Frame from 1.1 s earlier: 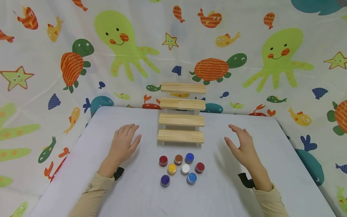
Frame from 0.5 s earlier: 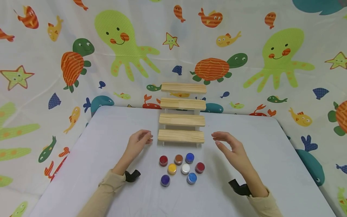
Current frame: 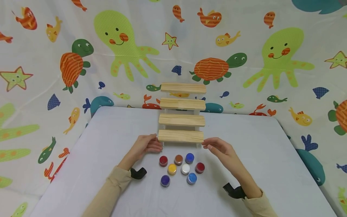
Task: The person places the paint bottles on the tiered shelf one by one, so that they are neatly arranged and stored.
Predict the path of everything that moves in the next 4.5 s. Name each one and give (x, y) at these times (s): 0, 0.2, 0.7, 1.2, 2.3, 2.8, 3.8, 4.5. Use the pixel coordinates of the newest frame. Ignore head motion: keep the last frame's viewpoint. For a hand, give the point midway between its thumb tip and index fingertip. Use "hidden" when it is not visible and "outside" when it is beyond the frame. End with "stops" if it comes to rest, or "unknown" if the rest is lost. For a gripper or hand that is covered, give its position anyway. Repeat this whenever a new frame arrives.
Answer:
dark red paint bottle: (200, 168) (200, 168) (200, 168) (200, 168) (200, 167) (201, 166) (200, 154) (197, 139)
right hand: (203, 145) (201, 147) (197, 159) (197, 168) (196, 169) (196, 168) (196, 155) (193, 140)

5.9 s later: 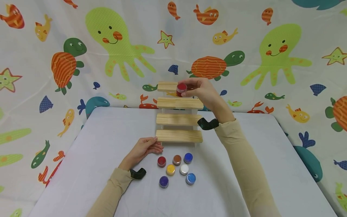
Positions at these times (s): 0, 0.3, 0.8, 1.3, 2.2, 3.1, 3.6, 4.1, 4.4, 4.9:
dark red paint bottle: (182, 89) (177, 82) (169, 76) (171, 79) (169, 81) stops
right hand: (177, 88) (172, 81) (165, 75) (167, 77) (165, 80) (166, 81) (166, 81) (172, 80) (175, 77) (185, 86)

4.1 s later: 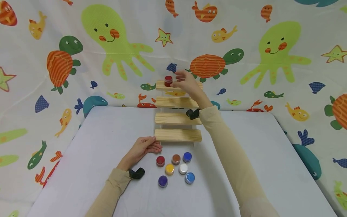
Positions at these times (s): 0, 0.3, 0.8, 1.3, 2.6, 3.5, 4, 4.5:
right hand: (170, 78) (173, 75) (183, 85) (197, 107) (188, 166) (187, 180) stops

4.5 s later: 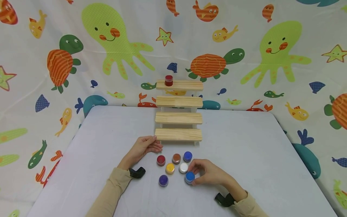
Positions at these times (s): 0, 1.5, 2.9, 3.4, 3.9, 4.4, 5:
light blue paint bottle: (190, 177) (197, 158) (193, 114) (190, 97) (187, 83) (188, 74) (186, 76)
right hand: (187, 179) (194, 158) (190, 114) (187, 97) (183, 83) (184, 72) (182, 74)

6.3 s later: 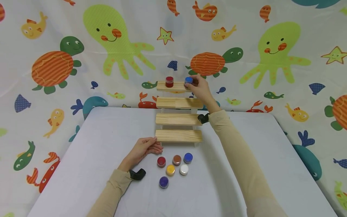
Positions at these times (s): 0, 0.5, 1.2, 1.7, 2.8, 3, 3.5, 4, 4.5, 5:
right hand: (185, 80) (186, 80) (193, 77) (194, 90) (186, 132) (185, 137) (182, 146) (180, 153) stops

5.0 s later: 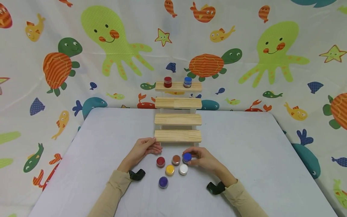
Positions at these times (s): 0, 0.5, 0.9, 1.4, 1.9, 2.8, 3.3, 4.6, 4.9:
dark blue paint bottle: (187, 158) (188, 157) (188, 155) (190, 148) (189, 137) (181, 114) (176, 101) (168, 98) (168, 99)
right hand: (182, 159) (183, 157) (183, 155) (184, 148) (184, 137) (175, 113) (170, 100) (163, 96) (163, 97)

